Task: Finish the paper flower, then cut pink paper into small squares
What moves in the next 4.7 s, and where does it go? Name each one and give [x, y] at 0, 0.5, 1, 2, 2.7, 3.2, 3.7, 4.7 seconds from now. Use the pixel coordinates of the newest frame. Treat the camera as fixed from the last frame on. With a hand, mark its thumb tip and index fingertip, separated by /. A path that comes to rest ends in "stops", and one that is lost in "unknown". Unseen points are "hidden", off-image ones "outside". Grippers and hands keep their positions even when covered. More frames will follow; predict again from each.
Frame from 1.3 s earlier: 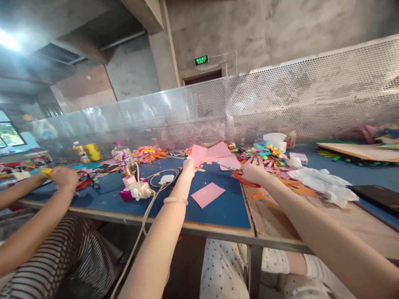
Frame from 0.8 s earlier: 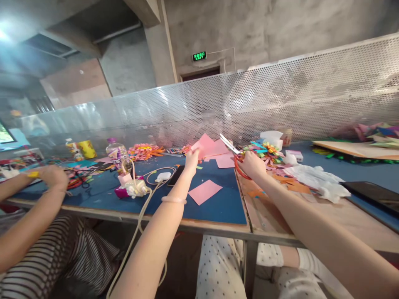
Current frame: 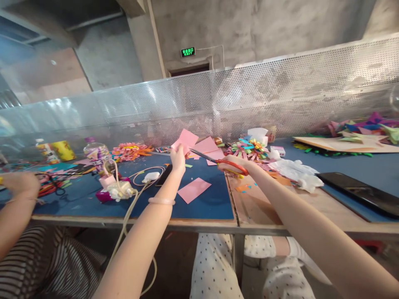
pink paper piece: [186, 141] [189, 141] [197, 142] [198, 143] [200, 143] [201, 144] [193, 149] [193, 154]
left hand: [182, 145]/[182, 146] [185, 143]/[185, 145] [195, 144]/[194, 145] [195, 146]/[194, 145] [197, 147]/[198, 146] [197, 147]/[198, 146] [197, 150]/[197, 149] [196, 157]/[192, 149]
right hand: [220, 170]/[225, 175] [218, 167]/[224, 171] [219, 165]/[223, 169] [211, 159]/[216, 169] [210, 160]/[217, 167] [211, 160]/[219, 166] [213, 162]/[221, 169] [227, 156]/[227, 158]

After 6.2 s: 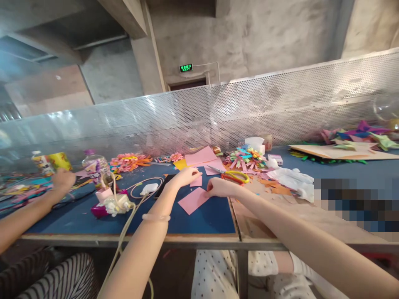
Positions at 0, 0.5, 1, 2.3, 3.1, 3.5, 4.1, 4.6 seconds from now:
pink paper rectangle: [194, 200] [198, 198] [213, 174] [214, 170] [214, 171] stops
left hand: [202, 174]/[199, 178] [204, 173]/[202, 176] [209, 173]/[209, 160] [209, 169]/[208, 167] [209, 170]/[207, 168] [209, 170]/[207, 168] [210, 172]/[209, 170] [211, 173]/[211, 172]
right hand: [204, 197]/[211, 197] [205, 192]/[206, 188] [214, 165]/[211, 162] [212, 174]/[212, 173] [211, 175]/[212, 173] [211, 175]/[211, 173] [209, 173]/[209, 171] [210, 172]/[211, 173]

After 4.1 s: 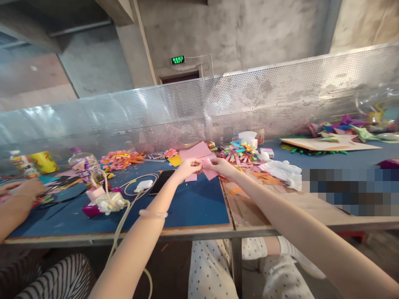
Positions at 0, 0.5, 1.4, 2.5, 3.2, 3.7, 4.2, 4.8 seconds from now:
pink paper rectangle: [209, 168] [209, 168] [207, 168] [206, 168] [204, 165] stops
right hand: [204, 168]/[203, 166] [205, 166]/[206, 168] [204, 166]/[211, 171] [205, 166]/[212, 172] [205, 168]/[210, 172] [204, 167]/[205, 169] [202, 169]/[205, 160] [207, 162]/[205, 163]

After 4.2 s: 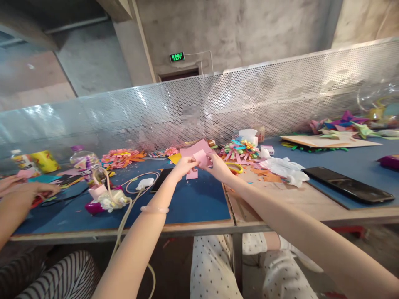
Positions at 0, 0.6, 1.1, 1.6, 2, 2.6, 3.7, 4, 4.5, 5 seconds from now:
red and yellow scissors: [234, 168] [234, 168] [234, 168] [226, 170] [222, 169] [214, 157] [229, 169] [227, 167] [224, 153] [222, 150]
pink paper rectangle: [202, 159] [203, 161] [203, 163] [199, 160] [195, 157] [194, 155] stops
left hand: [201, 162]/[199, 165] [202, 163]/[199, 165] [202, 165]/[200, 152] [197, 163]/[198, 157] [193, 158]/[193, 153] [192, 157]/[191, 151] [189, 159]/[189, 153] stops
right hand: [202, 167]/[206, 157] [208, 160]/[206, 161] [210, 165]/[207, 162] [220, 166]/[227, 168] [217, 168]/[223, 165] [213, 155]/[212, 159] [214, 157]/[220, 166] [212, 160]/[218, 165] [219, 149]/[222, 154] [216, 142]/[213, 151]

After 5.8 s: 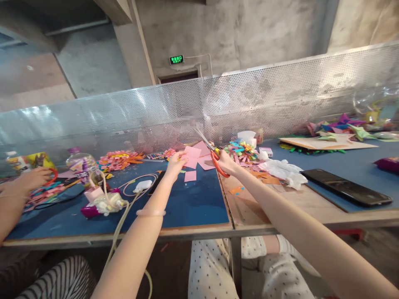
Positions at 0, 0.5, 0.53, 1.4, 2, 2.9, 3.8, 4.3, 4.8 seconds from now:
red and yellow scissors: [213, 154] [219, 161] [219, 161] [217, 163] stops
pink paper rectangle: [191, 157] [186, 151] [186, 151] [192, 152] stops
left hand: [189, 159]/[188, 153] [184, 155]/[179, 148] [183, 155]/[179, 148] [187, 157]/[186, 147] stops
right hand: [208, 162]/[213, 158] [216, 165]/[219, 168] [216, 166]/[219, 169] [217, 169]/[218, 171] stops

